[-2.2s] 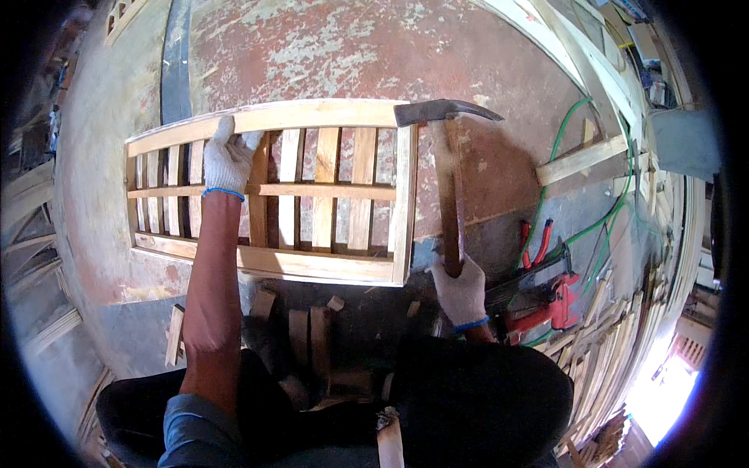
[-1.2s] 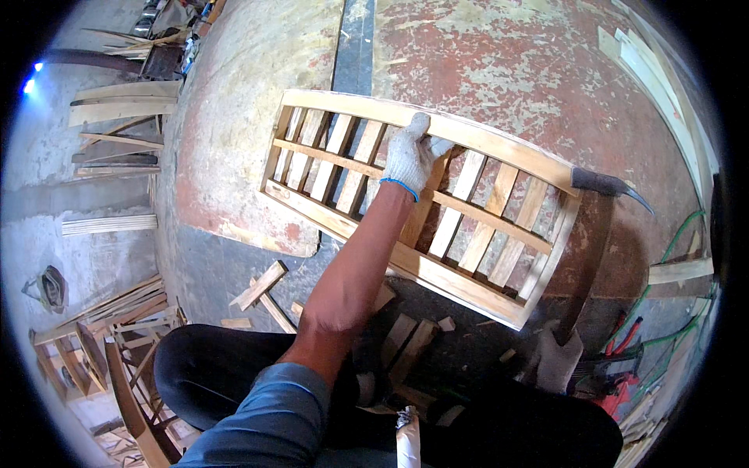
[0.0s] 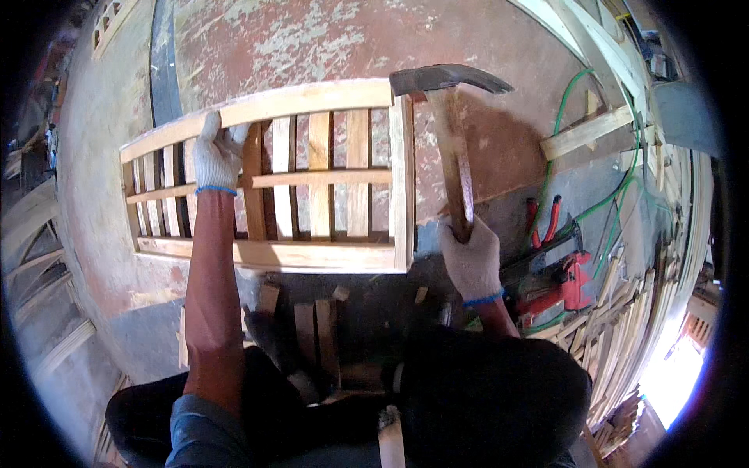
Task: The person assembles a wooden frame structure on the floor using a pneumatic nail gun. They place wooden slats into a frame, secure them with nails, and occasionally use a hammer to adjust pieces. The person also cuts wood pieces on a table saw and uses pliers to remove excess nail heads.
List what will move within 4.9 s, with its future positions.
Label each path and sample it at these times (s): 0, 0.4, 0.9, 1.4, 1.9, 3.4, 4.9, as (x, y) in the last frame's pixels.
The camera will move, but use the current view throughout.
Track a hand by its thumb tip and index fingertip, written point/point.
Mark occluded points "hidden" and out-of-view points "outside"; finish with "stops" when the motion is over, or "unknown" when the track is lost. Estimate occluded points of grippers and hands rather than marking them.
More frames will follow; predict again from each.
claw hammer with wooden handle: (452, 152) (446, 154) (470, 158) (461, 198) stops
curved wooden slat: (248, 108) (249, 115) (248, 110) (339, 91) hidden hidden outside
left hand: (210, 115)/(216, 109) (219, 118)/(225, 112) (216, 115)/(222, 108) (251, 90)/(269, 87) unknown
right hand: (443, 225)/(450, 225) (446, 224)/(451, 226) (454, 216)/(452, 219) (502, 204)/(506, 148) unknown

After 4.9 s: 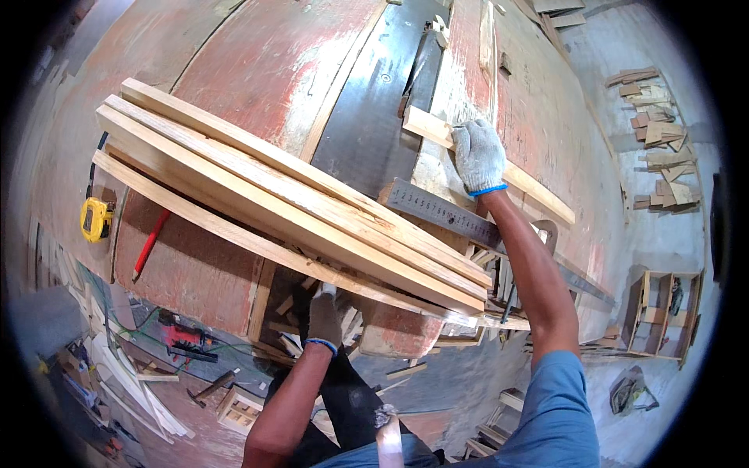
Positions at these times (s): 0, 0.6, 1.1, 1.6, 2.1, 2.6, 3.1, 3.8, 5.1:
curved wooden slat: (497, 167) (493, 159) (493, 165) (494, 156) (493, 151) stops
left hand: (342, 297)/(344, 292) (338, 296)/(347, 299) (342, 296)/(352, 290) (350, 298)/(360, 292) (349, 296)/(358, 291) (353, 296)/(358, 290) (342, 293)/(355, 286) (345, 299)/(350, 292) (342, 296)/(354, 288)
right hand: (456, 132)/(461, 135) (458, 132)/(461, 129) (452, 131)/(454, 132) (449, 121)/(452, 121) (448, 114)/(452, 115) (451, 108)/(454, 111) (452, 108)/(454, 108) (452, 104)/(454, 104) (454, 109)/(459, 113)

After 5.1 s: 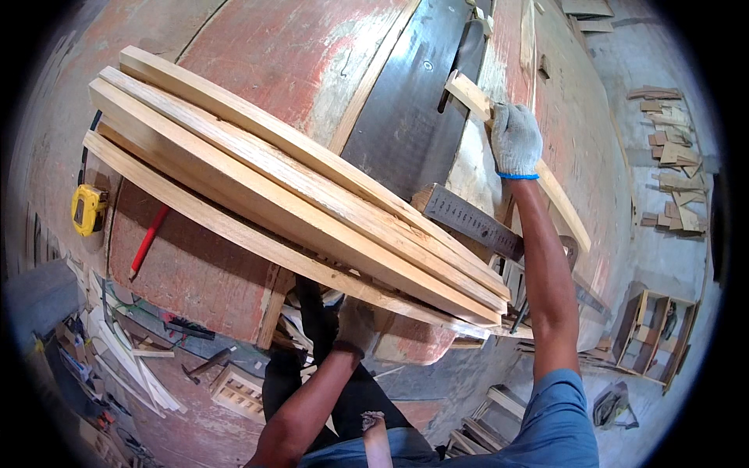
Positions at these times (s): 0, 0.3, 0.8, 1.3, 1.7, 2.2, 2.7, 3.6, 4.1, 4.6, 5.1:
curved wooden slat: (529, 158) (529, 156) (536, 148) (539, 180) (251, 401) (143, 431) (201, 454) (257, 415) (272, 426) (268, 433) (245, 397)
left hand: (354, 289)/(367, 281) (357, 290)/(369, 283) (362, 292)/(372, 282) (378, 289)/(395, 290) (340, 402)/(341, 368) (151, 445)/(142, 429) (197, 450)/(199, 450) (262, 418)/(264, 418) (259, 419)/(261, 416) (257, 425)/(263, 424) (227, 387)/(224, 386)
right hand: (496, 110)/(499, 114) (497, 107)/(499, 109) (503, 101)/(504, 103) (545, 174)/(535, 167) (244, 418)/(274, 413) (129, 462)/(131, 442) (237, 396)/(244, 392) (215, 338)/(219, 338) (193, 349)/(196, 344) (248, 424)/(259, 410) (185, 370)/(189, 364)

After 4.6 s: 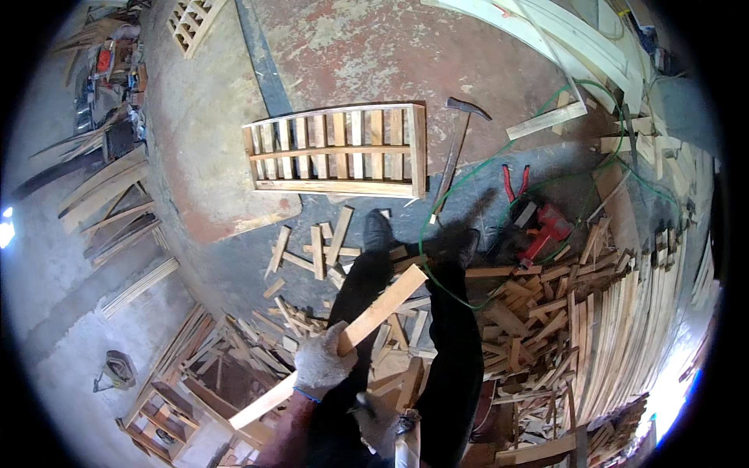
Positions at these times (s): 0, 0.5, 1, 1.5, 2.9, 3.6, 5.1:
curved wooden slat: (331, 351) (385, 185) (378, 144) (354, 158) (350, 134) (359, 132) (359, 132)
slatted wooden frame: (336, 150) (336, 150) (351, 146) (352, 167) stops
left hand: (353, 351)/(343, 327) (423, 202)/(427, 181) (413, 196)/(410, 182) (367, 159)/(377, 157) (341, 126)/(349, 120) (342, 124)/(348, 121) (397, 144)/(405, 125)
right hand: (372, 407)/(372, 393) (505, 183)/(501, 187) (494, 150)/(492, 162) (447, 165)/(449, 169) (425, 157)/(427, 142) (434, 169)/(447, 151) (419, 156)/(432, 143)

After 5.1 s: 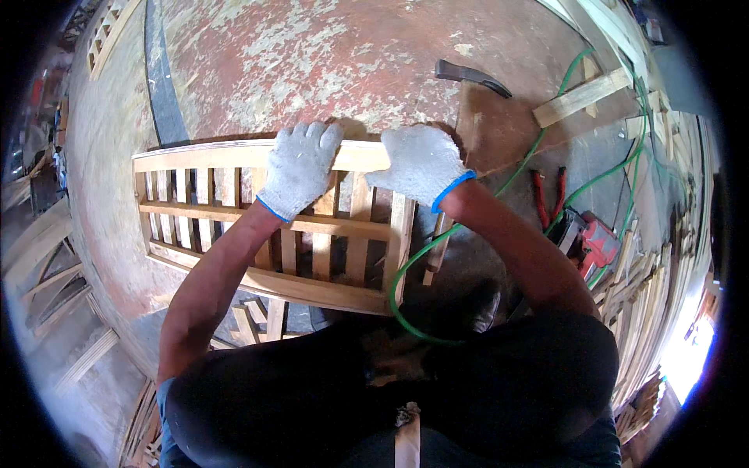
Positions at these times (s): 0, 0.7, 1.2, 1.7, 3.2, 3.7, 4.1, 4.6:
red pneumatic nail gun: (585, 246) (578, 236) (574, 239) (497, 208) (495, 217) (494, 219) (528, 192) (540, 205)
left hand: (328, 166)/(336, 126) (322, 154)/(326, 138) (323, 157)/(326, 138) (317, 166)/(326, 136) (315, 167)/(326, 137) (318, 166)/(326, 136) (323, 167)/(331, 124) (253, 294)/(243, 286)
right hand: (372, 178)/(391, 151) (569, 265)/(584, 264) (573, 256)/(570, 253) (511, 234)/(501, 248) (501, 243)/(498, 263) (500, 241)/(500, 264) (543, 200)/(535, 219) (471, 163)/(475, 139)

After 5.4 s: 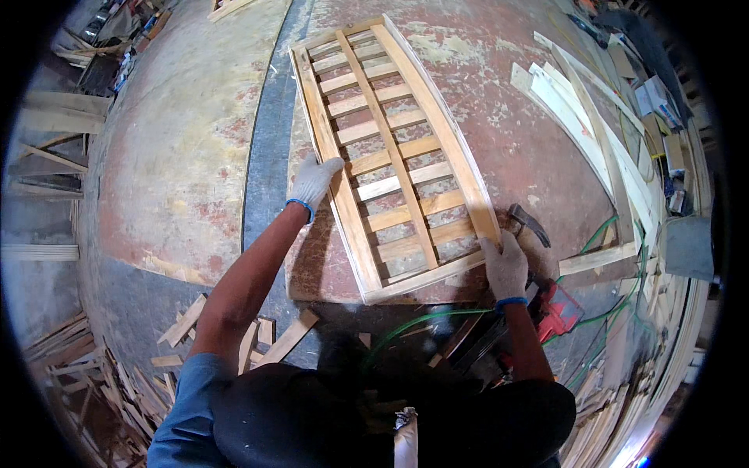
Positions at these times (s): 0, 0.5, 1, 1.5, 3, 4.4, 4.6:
curved wooden slat: (444, 123) (445, 123) (430, 140) (430, 137) (394, 168) hidden hidden
slatted wooden frame: (392, 152) (396, 153) (378, 164) (379, 162) (340, 176) (362, 174) (396, 180)
left hand: (336, 160)/(328, 165) (336, 178)/(334, 171) (306, 169)/(317, 170) (311, 168)/(320, 171) (274, 179)/(283, 180) (319, 138)/(325, 112) (376, 144)/(376, 115)
right hand: (486, 240)/(494, 233) (490, 239)/(498, 239) (472, 259)/(469, 260) (457, 270)/(468, 266) (390, 292)/(396, 285) (428, 268)/(429, 262) (487, 256)/(500, 252)

